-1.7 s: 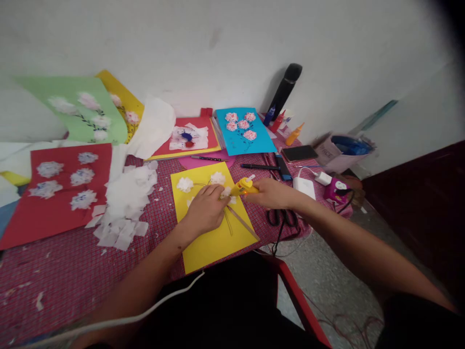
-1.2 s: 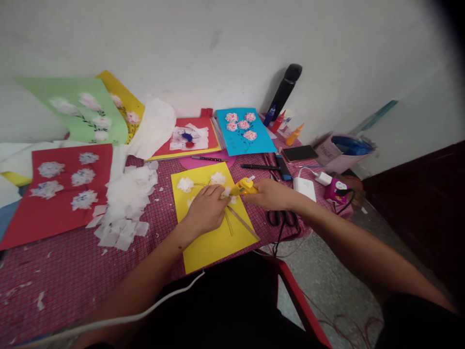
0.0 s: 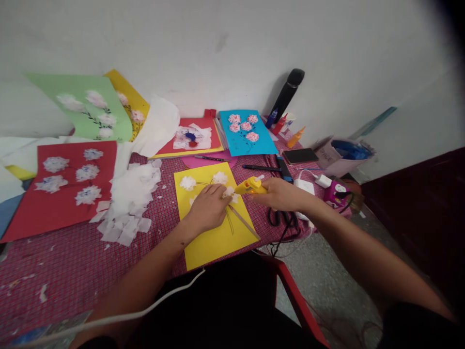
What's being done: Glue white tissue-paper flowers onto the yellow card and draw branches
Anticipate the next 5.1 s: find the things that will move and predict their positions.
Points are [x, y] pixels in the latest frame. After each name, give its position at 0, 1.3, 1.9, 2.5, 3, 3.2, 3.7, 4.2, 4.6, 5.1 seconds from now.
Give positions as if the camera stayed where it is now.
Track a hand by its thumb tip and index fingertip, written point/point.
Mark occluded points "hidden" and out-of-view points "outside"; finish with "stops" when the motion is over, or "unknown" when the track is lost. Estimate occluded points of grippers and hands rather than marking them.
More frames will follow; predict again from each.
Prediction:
yellow hot glue gun: [253, 185] [269, 176] [261, 176] [255, 183] stops
metal tweezers: [244, 222] [244, 222] [244, 222] [244, 222] [240, 215] [241, 214] [257, 219] [222, 228] stops
small white tissue-paper piece: hidden hidden hidden hidden hidden [138, 228] [141, 222] [197, 210] [202, 215] [203, 220]
left hand: [224, 208]/[230, 200] [224, 208]/[230, 202] [224, 209]/[230, 201] [224, 208]/[231, 200] [164, 246]/[166, 244] [136, 235]/[136, 225] [140, 223]/[140, 226] [195, 215]/[192, 212] [203, 215]/[204, 212] [203, 219]/[206, 215]
right hand: [250, 197]/[262, 203] [264, 181]/[268, 189] [254, 182]/[261, 189] [259, 186]/[266, 190] [247, 221]/[251, 223] [248, 220]/[252, 223] [260, 223]/[254, 217] [231, 237]/[223, 228] [227, 235]/[219, 228] [232, 232]/[224, 227]

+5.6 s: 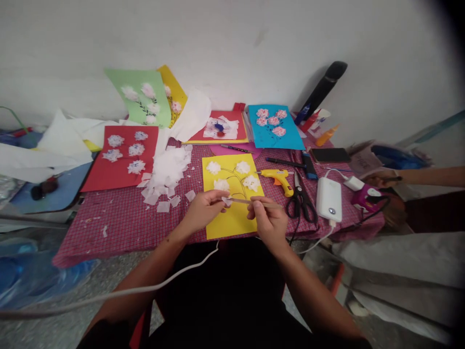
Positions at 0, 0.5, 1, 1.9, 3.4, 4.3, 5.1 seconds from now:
metal tweezers: [251, 202] [254, 203] [251, 203] [277, 155] [262, 166] [260, 170] [260, 173]
small white tissue-paper piece: [227, 201] [226, 203] [230, 206] [254, 173] hidden hidden hidden
left hand: [225, 204]/[230, 196] [230, 205]/[234, 203] [229, 209]/[236, 200] [255, 176]/[256, 175] [253, 177]/[252, 182] [252, 180]/[249, 184] [251, 180]/[251, 182]
right hand: [256, 203]/[250, 203] [256, 203]/[254, 201] [252, 201]/[249, 200] [264, 157]/[267, 165] [256, 168]/[256, 174] [257, 170]/[257, 176] [260, 168]/[258, 173]

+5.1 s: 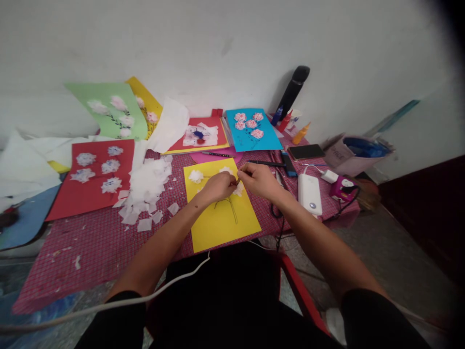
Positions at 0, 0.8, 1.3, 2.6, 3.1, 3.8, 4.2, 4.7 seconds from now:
metal tweezers: [240, 178] [246, 177] [244, 177] [260, 203] [258, 203] [259, 204] [259, 204] [265, 205]
left hand: [234, 186]/[235, 187] [226, 184]/[232, 182] [226, 187]/[233, 185] [222, 196]/[227, 194] [225, 193]/[233, 183] [230, 195]/[235, 185] [231, 194]/[236, 186] [213, 176]/[214, 177]
right hand: [240, 173]/[239, 179] [245, 174]/[245, 180] [242, 175]/[242, 182] [256, 205]/[252, 201] [256, 206]/[251, 203] [257, 207]/[252, 203] [257, 206]/[252, 203] [260, 206]/[257, 205]

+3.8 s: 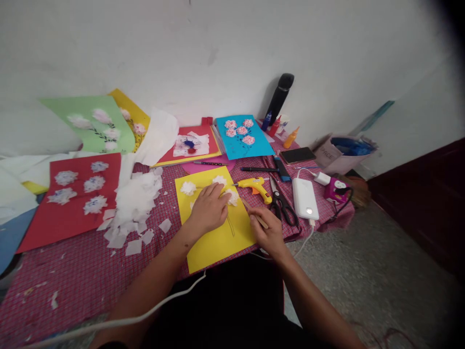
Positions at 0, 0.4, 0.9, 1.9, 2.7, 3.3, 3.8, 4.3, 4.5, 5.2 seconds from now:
metal tweezers: [255, 214] [255, 214] [262, 214] [265, 210] [254, 214] [252, 214] [253, 193] [249, 190] [250, 219] [249, 220]
left hand: [225, 206]/[230, 196] [226, 206]/[231, 196] [206, 188]/[207, 188] [143, 248]/[145, 238] [145, 247]/[147, 239] [147, 246]/[148, 238] [146, 247]/[149, 238] [146, 247]/[149, 237] [146, 247]/[149, 238] [187, 263]/[192, 251]
right hand: [253, 217]/[248, 214] [253, 217]/[248, 214] [256, 216]/[253, 215] [258, 214]/[254, 209] [251, 217]/[248, 214] [253, 218]/[248, 216] [249, 198]/[249, 197] [249, 198]/[246, 194] [251, 218]/[246, 211] [250, 225]/[242, 217]

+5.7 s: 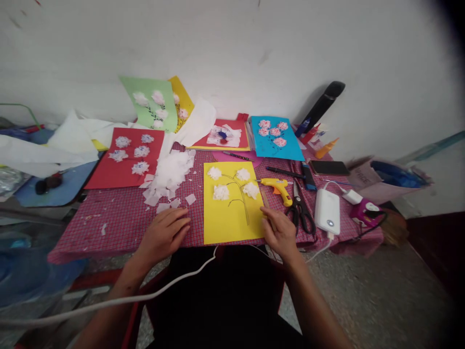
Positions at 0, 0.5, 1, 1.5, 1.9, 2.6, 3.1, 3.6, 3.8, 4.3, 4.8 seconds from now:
yellow hot glue gun: [280, 185] [280, 185] [280, 185] [280, 185] [280, 185] [277, 183] [291, 176] [269, 200] [264, 200] [258, 205] [253, 207]
metal tweezers: [267, 215] [269, 222] [265, 221] [267, 207] [225, 209] [192, 223] [192, 223] [192, 223] [192, 223] hidden hidden
left hand: [185, 227]/[191, 222] [156, 208]/[160, 205] [176, 181]/[181, 180] [192, 179]/[200, 176] [181, 170]/[187, 166] [186, 173]/[192, 169] [191, 179]/[197, 176] [207, 206]/[209, 201] [208, 210]/[209, 204] [205, 212]/[204, 213] [206, 211]/[202, 212]
right hand: [265, 221]/[261, 209] [267, 218]/[265, 209] [266, 218]/[262, 210] [271, 215]/[268, 204] [241, 217]/[235, 205] [261, 200]/[262, 192] [286, 192]/[291, 188] [258, 219]/[259, 216] [256, 216]/[257, 216] [249, 218]/[253, 219] [241, 220]/[248, 223]

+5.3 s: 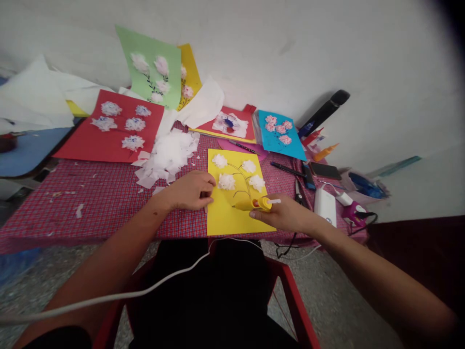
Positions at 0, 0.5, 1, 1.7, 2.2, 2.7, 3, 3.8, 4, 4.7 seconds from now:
right hand: [252, 213]/[250, 215] [254, 212]/[258, 219] [254, 212]/[255, 216] [254, 211]/[259, 217] [253, 211]/[259, 218] [251, 212]/[250, 214] [251, 209]/[253, 213] [257, 208]/[263, 215] [258, 211]/[265, 218] [251, 212]/[252, 215]

